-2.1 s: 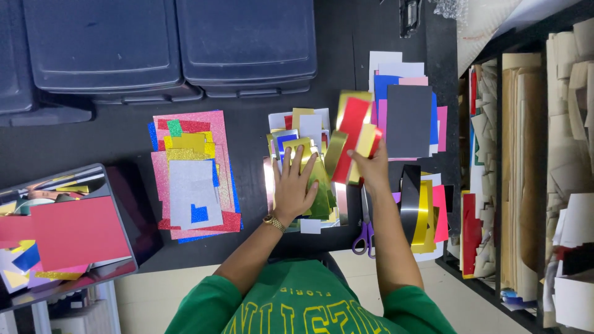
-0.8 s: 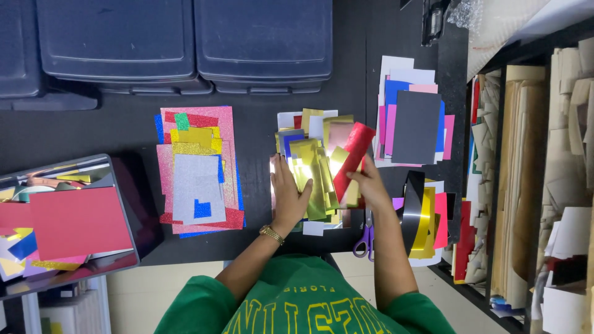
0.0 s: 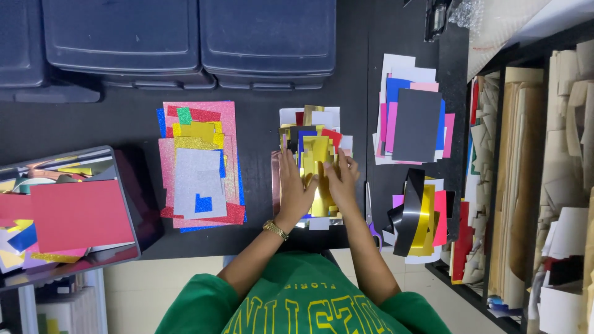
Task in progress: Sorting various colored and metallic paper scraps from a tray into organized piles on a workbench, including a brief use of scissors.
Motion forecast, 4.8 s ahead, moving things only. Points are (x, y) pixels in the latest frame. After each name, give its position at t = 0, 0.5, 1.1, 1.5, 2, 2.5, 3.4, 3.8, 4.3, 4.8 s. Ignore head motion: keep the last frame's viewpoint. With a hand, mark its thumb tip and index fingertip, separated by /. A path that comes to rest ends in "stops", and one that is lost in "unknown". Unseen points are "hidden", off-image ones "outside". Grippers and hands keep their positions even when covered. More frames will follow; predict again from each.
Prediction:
large red paper sheet: (81, 215) (81, 215) (81, 215) (93, 211) outside outside outside outside outside outside
long red paper strip: (16, 207) (16, 207) (16, 207) (16, 207) hidden hidden outside outside outside outside
left hand: (316, 175)/(290, 149) (290, 187)/(269, 171) (271, 200)/(244, 175) (67, 220)/outside outside outside outside outside outside outside
right hand: (324, 164)/(338, 149) (351, 171)/(356, 161) (354, 173)/(364, 162) (291, 177)/(295, 165) (124, 212)/(120, 198) outside outside outside outside/(2, 200) outside

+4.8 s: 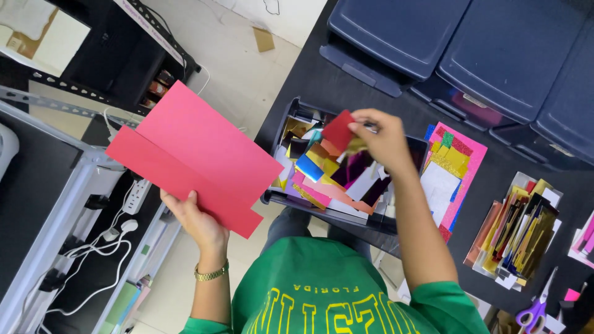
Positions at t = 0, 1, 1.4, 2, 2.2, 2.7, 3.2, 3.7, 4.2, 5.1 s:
large red paper sheet: (210, 148) (345, 182) (220, 139) (303, 203) (338, 150) (513, 221) outside outside hidden hidden
long red paper strip: (181, 183) (304, 178) (180, 168) (249, 191) (281, 134) (462, 176) outside outside hidden hidden
large magenta foil sheet: (357, 172) (357, 172) (357, 172) (357, 172) (357, 172) (357, 172) (357, 172) (357, 172) (340, 166) (255, 177)
gold foil square with white back: hidden hidden (362, 157) (374, 166) stops
left hand: (191, 191)/(163, 179) (310, 181)/(301, 154) (190, 174)/(163, 159) (265, 230)/(246, 206) (309, 187)/(290, 160) (507, 242)/(499, 213) (523, 230)/(515, 206) (436, 209)/(420, 193) (343, 183)/(317, 156) (233, 187)/(221, 178)
right hand: (349, 129)/(349, 118) (323, 129)/(332, 119) (350, 180)/(356, 154) (346, 176)/(348, 156) (414, 211)/(375, 190) (496, 261)/(499, 251) outside (588, 255)/outside unknown

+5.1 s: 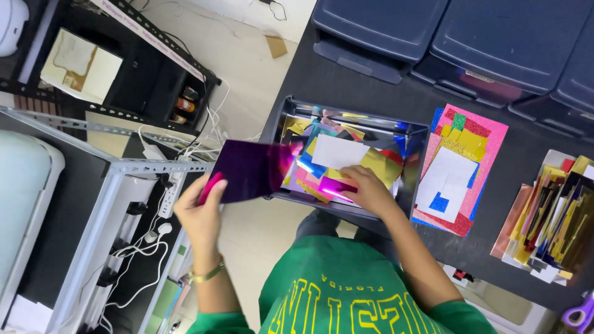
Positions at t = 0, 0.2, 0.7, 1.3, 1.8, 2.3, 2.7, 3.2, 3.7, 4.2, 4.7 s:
large magenta foil sheet: (251, 171) (280, 226) (290, 230) (276, 170) (335, 130) (314, 137) (352, 143) (319, 144) (244, 170) (234, 187) (278, 115)
long white paper sheet: (340, 152) (340, 152) (328, 148) (380, 130) (343, 167) (359, 165) (320, 162) (297, 154) (214, 185) (204, 204) (258, 125)
gold foil square with white back: (381, 167) (381, 167) (381, 167) (413, 123) (380, 167) (370, 216) (358, 210) (312, 183) (243, 199) (237, 218) (266, 155)
gold foil rectangle: hidden hidden hidden hidden hidden hidden hidden hidden (343, 160) (345, 154) (304, 143)
left hand: (231, 181)/(219, 174) (262, 212)/(249, 190) (264, 224)/(246, 195) (271, 186)/(230, 159) (333, 171)/(330, 164) (308, 163)/(315, 157) (313, 166)/(301, 133) (309, 182)/(295, 164) (240, 204)/(217, 193) (235, 225)/(216, 214) (259, 152)/(246, 134)
right hand: (345, 194)/(342, 173) (331, 196)/(332, 178) (329, 166)/(335, 140) (394, 121)/(398, 108) (355, 172)/(361, 162) (356, 223)/(360, 226) (373, 207)/(357, 212) (318, 190)/(331, 169) (356, 168)/(362, 141) (350, 156)/(353, 144) (314, 150)/(322, 146)

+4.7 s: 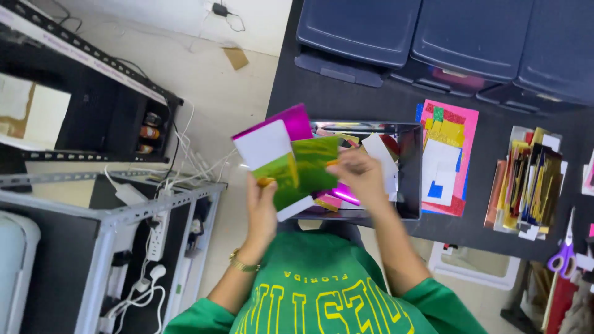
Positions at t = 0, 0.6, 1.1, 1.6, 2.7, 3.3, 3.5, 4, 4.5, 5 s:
large magenta foil sheet: (283, 139) (217, 154) (210, 161) (209, 163) (206, 164) (282, 146) (291, 149) (279, 149) (285, 148) (258, 150)
long white paper sheet: (267, 153) (181, 153) (172, 163) (171, 164) (168, 168) (250, 146) (257, 147) (243, 145) (257, 147) (215, 151)
gold foil square with white back: (278, 181) (197, 174) (191, 181) (191, 181) (189, 184) (262, 164) (275, 162) hidden hidden hidden
gold foil rectangle: (316, 162) (219, 187) (212, 194) (214, 194) (213, 200) (259, 186) hidden hidden hidden hidden
small magenta foil piece: (344, 194) (336, 191) (343, 191) (306, 185) hidden (282, 177) (269, 180) (260, 184) (274, 189) (247, 185)
small blue foil piece: (316, 180) (316, 180) (316, 180) (303, 167) hidden (270, 163) (255, 171) (241, 168) (257, 173) (226, 172)
left hand: (274, 181)/(253, 164) (207, 178)/(182, 166) (197, 186)/(171, 179) (197, 188)/(172, 180) (198, 193)/(172, 181) (257, 180)/(244, 161) (271, 183)/(253, 161) (259, 178)/(241, 157) (273, 182)/(246, 160) (240, 178)/(229, 167)
right hand: (327, 168)/(335, 163) (338, 201)/(342, 180) (346, 199)/(347, 189) (309, 195)/(315, 189) (324, 178)/(321, 177) (274, 183)/(283, 156) (266, 190)/(271, 166) (357, 173)/(355, 165) (294, 183)/(297, 162) (364, 162)/(382, 143)

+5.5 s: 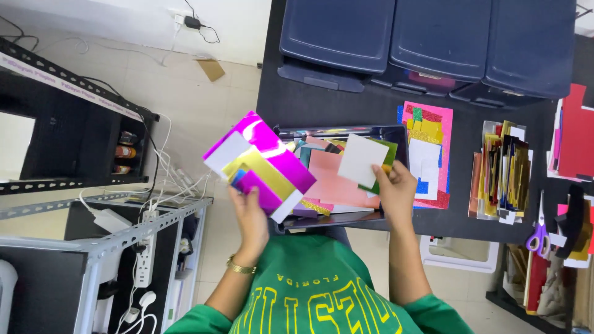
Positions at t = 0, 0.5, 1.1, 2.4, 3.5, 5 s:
large magenta foil sheet: (267, 158) (321, 160) (304, 155) (286, 165) (211, 182) (207, 167)
long white paper sheet: (228, 156) (296, 151) (282, 151) (251, 157) (168, 185) (165, 170)
small magenta foil piece: (257, 190) (283, 198) hidden hidden hidden hidden
small blue foil piece: (239, 177) (282, 172) hidden hidden hidden hidden
gold foil piece: (383, 165) (307, 197) (288, 187) (267, 186) (190, 199) hidden
white-backed gold foil card: (362, 161) (333, 210) (327, 194) (275, 196) (216, 226) hidden
red foil circle: (367, 155) (367, 155) (367, 155) (332, 188) (203, 215) hidden
teal foil sheet: (305, 159) (305, 159) (305, 159) (305, 159) (305, 151) (205, 194)
left hand: (260, 185)/(235, 174) (283, 188)/(288, 166) (279, 187)/(277, 171) (264, 195)/(251, 176) (196, 209)/(167, 203) (199, 197)/(165, 190)
right hand: (374, 169)/(377, 162) (327, 216)/(324, 223) (328, 198)/(341, 179) (342, 187)/(349, 179) (312, 176)/(315, 165) (305, 174)/(308, 149)

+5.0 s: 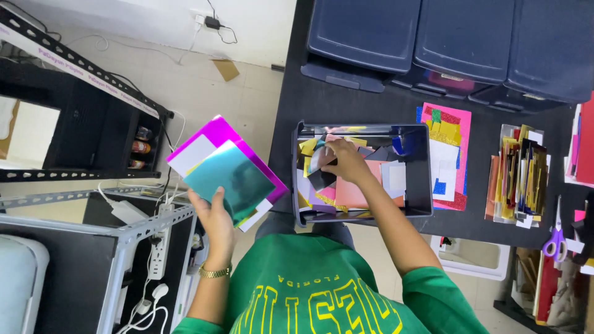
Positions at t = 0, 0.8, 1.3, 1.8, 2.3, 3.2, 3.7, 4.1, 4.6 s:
large magenta foil sheet: (232, 156) (244, 152) (301, 140) (243, 147) (220, 154) (280, 146) (235, 154) (237, 160) (284, 137)
long white paper sheet: (192, 157) (206, 150) (279, 141) (203, 148) (177, 163) (254, 151) (197, 160) (197, 166) (251, 136)
teal foil sheet: (229, 183) (241, 178) (300, 180) (240, 177) (219, 184) (290, 164) (239, 176) (240, 185) (283, 168)
silver foil circle: (321, 167) (359, 137) (307, 175) (240, 178) (221, 185) (292, 171) (244, 181) (245, 187) (288, 172)
black paper strip: hidden hidden hidden (329, 156) (327, 151) (268, 187) (223, 191) (223, 199) (264, 178)
gold foil strips: hidden (319, 169) (319, 169) (319, 169) (319, 169) (319, 169) (317, 169) (323, 171) (361, 153)
left hand: (223, 185)/(191, 177) (235, 181)/(204, 172) (287, 177)/(279, 161) (230, 184)/(210, 170) (207, 192)/(186, 182) (266, 186)/(253, 169) (221, 189)/(202, 177) (219, 196)/(201, 183) (264, 173)/(248, 155)
right hand: (324, 168)/(327, 144) (381, 131)/(390, 125) (326, 161)/(332, 152) (350, 149)/(345, 138) (333, 163)/(332, 146) (276, 189)/(282, 185) (325, 186)/(323, 159) (326, 181)/(325, 162) (352, 150)/(364, 126)

